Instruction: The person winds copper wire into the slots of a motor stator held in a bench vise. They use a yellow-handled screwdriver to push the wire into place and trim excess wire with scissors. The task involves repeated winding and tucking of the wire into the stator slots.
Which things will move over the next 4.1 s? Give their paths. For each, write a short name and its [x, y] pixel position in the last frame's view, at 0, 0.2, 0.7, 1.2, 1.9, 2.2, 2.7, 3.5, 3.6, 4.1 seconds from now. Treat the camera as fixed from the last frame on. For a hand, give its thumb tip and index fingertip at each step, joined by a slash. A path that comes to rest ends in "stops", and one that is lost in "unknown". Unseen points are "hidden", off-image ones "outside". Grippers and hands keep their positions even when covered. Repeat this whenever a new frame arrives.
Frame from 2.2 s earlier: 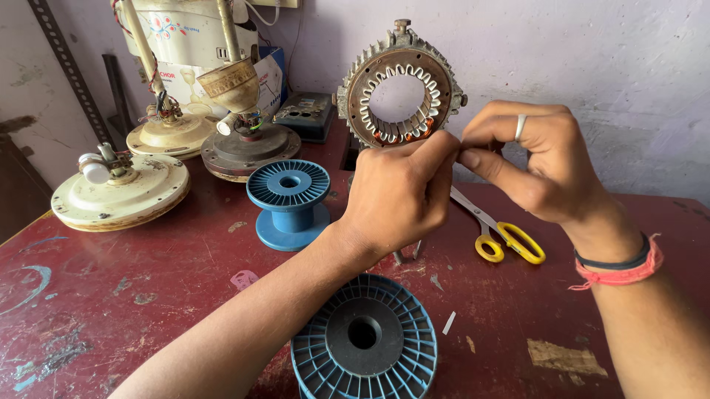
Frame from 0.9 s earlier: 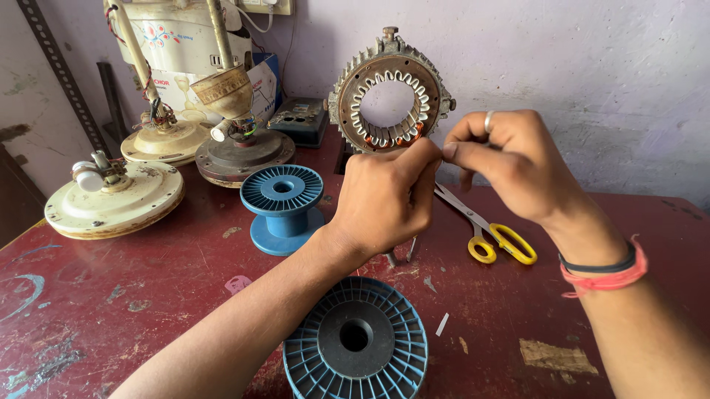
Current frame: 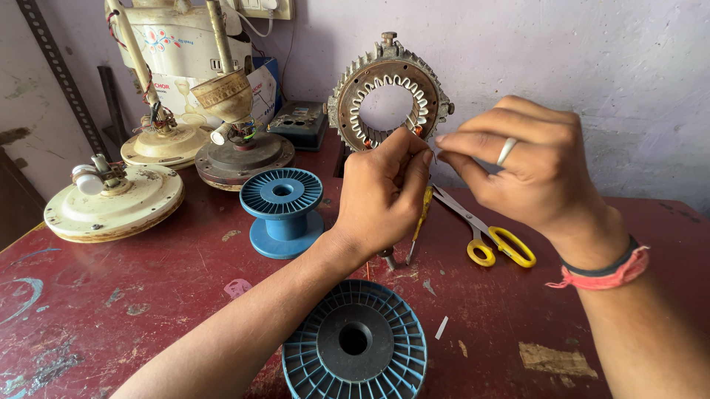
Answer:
thin copper wire: [434, 152] [431, 152] [442, 159] [439, 156] [446, 164] [449, 166] [443, 162] stops
left hand: [426, 156]/[420, 162] [427, 158]/[421, 162] [430, 173]/[426, 174] [429, 163]/[426, 164] [432, 177]/[427, 179] [434, 174]/[430, 174] [430, 172]/[430, 171] [428, 170]/[423, 172] [429, 169]/[424, 172] [432, 172]/[429, 172]
right hand: [443, 147]/[443, 142] [440, 151]/[443, 148] [455, 160]/[453, 167] [453, 152]/[450, 146] [465, 167]/[460, 168] [477, 150]/[468, 141] [467, 162]/[457, 158] [472, 153]/[471, 142] [459, 156]/[454, 148] [461, 164]/[457, 158]

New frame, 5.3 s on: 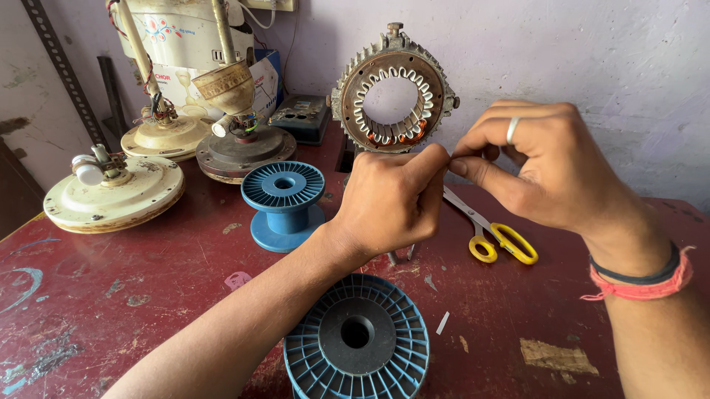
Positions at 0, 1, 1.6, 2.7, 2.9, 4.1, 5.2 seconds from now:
yellow-handled scissors: [485, 224] [482, 223] [492, 230] [486, 228] [482, 231] [518, 217] [494, 251]
thin copper wire: [449, 162] [423, 151] [434, 142] [467, 162] [473, 175] [470, 173] [449, 138]
left hand: [432, 174]/[427, 179] [416, 159]/[427, 147] [434, 149]/[428, 149] [458, 168]/[456, 167] [468, 179]/[463, 179] [462, 178]/[464, 175] [443, 141]/[445, 134]
right hand: [463, 169]/[466, 160] [488, 243]/[495, 226] [495, 244]/[518, 228] [448, 294]/[479, 235] [445, 295]/[474, 238] [482, 254]/[506, 228] [498, 282]/[510, 275]

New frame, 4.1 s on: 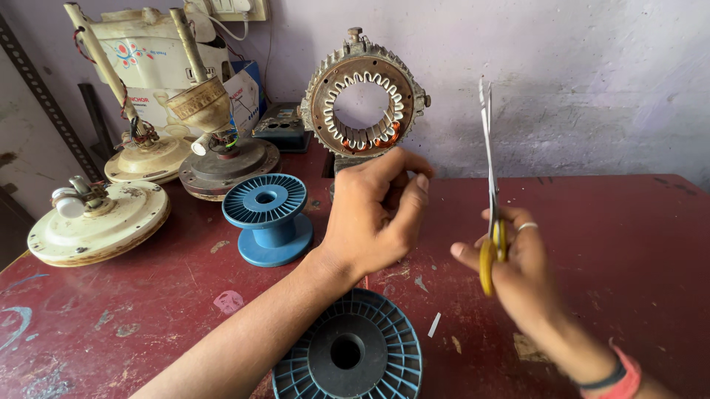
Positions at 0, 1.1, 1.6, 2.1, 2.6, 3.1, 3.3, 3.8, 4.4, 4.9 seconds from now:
yellow-handled scissors: [493, 211] [476, 245] [488, 247] stops
thin copper wire: [428, 175] [397, 144] [372, 126] [362, 132] [354, 192] [349, 208] [349, 222] [347, 151] [335, 154] [354, 129]
left hand: [420, 181]/[422, 178] [391, 148]/[392, 141] [360, 126]/[366, 121] [346, 123]/[353, 112] [353, 168]/[340, 130] [326, 93]/[343, 90] [323, 85]/[328, 67] [338, 110]/[345, 68] [343, 112]/[338, 75] [347, 104]/[311, 61]
right hand: [461, 251]/[484, 221] [483, 276]/[495, 267] [385, 180]/[351, 125] [366, 186]/[342, 140] [364, 171]/[354, 139] [353, 204]/[362, 179] [354, 223]/[356, 217] [352, 210]/[346, 203] [329, 162]/[336, 187] [339, 157]/[342, 180]

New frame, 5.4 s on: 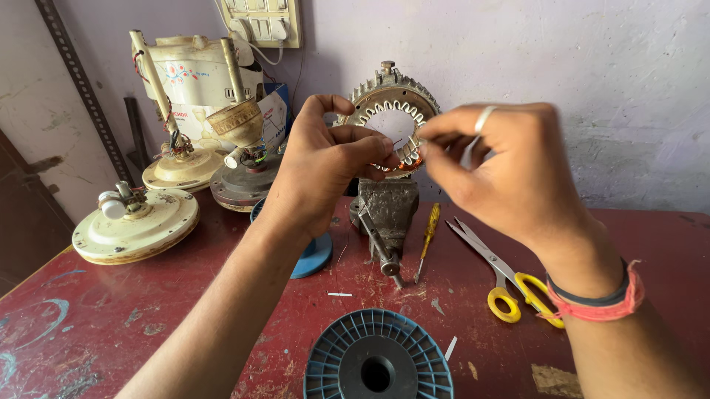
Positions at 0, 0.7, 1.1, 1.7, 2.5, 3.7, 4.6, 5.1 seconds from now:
thin copper wire: [404, 142] [403, 156] [412, 150] [402, 158] [392, 157] [401, 174] [394, 154] [403, 128]
left hand: [383, 139]/[353, 108] [395, 154]/[362, 124] [398, 150]/[367, 119] [392, 159]/[365, 143] [382, 155]/[375, 91] [395, 183]/[392, 187] [386, 159]/[386, 165] [364, 131]/[364, 143]
right hand: [424, 154]/[418, 140] [412, 153]/[415, 147] [434, 145]/[420, 145] [414, 152]/[409, 164] [409, 155]/[395, 159] [426, 133]/[425, 132] [410, 145]/[406, 144] [465, 112]/[457, 121]

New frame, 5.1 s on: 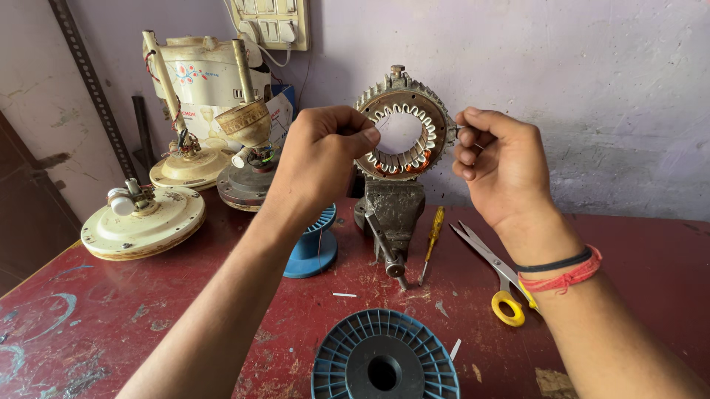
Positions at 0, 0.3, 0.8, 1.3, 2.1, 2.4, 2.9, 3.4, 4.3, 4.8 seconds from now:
thin copper wire: [414, 129] [416, 160] [387, 226] [380, 204] [360, 249] [361, 246] [364, 243] [359, 246] [373, 239] [425, 247]
left hand: [377, 130]/[375, 142] [401, 185]/[396, 188] [400, 268]/[393, 264] [405, 264]/[404, 254] [367, 174]/[328, 125] [350, 151]/[366, 138] [386, 170]/[373, 135] [381, 171]/[387, 149] [381, 169]/[387, 157] [382, 168]/[379, 157]
right hand: [474, 114]/[467, 123] [451, 126]/[446, 141] [391, 188]/[400, 197] [382, 177]/[388, 179] [415, 165]/[409, 162] [419, 154]/[413, 151] [410, 154]/[406, 150] [407, 154]/[402, 151] [420, 150]/[412, 168] [417, 228]/[411, 226]

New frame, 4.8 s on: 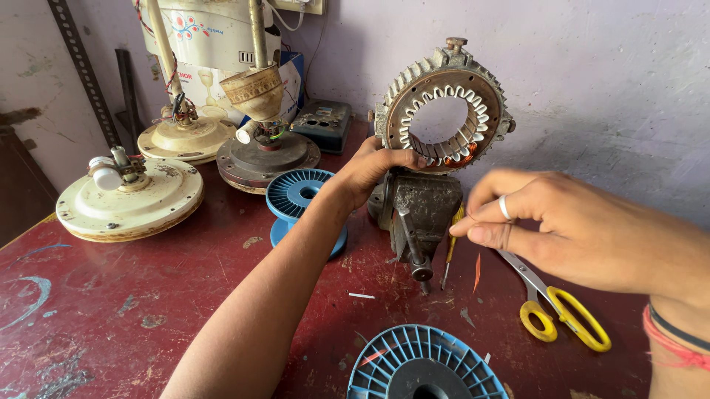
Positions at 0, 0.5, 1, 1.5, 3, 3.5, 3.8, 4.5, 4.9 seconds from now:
thin copper wire: [477, 260] [397, 290] [405, 276] [396, 281] [389, 247] [392, 236] [380, 262] [373, 268] [427, 208]
left hand: [417, 162]/[407, 148] [418, 164]/[412, 150] [421, 168]/[423, 151] [421, 168]/[421, 154] [418, 166]/[417, 157] [418, 168]/[419, 158] [418, 167]/[413, 155] [430, 173]/[425, 153] [416, 158]/[424, 152]
right hand: [472, 238]/[457, 233] [441, 235]/[436, 250] [445, 223]/[443, 241] [435, 240]/[441, 252] [427, 192]/[423, 185] [420, 218]/[407, 221] [403, 245]/[392, 254] [401, 281]/[409, 276] [461, 163]/[454, 140]

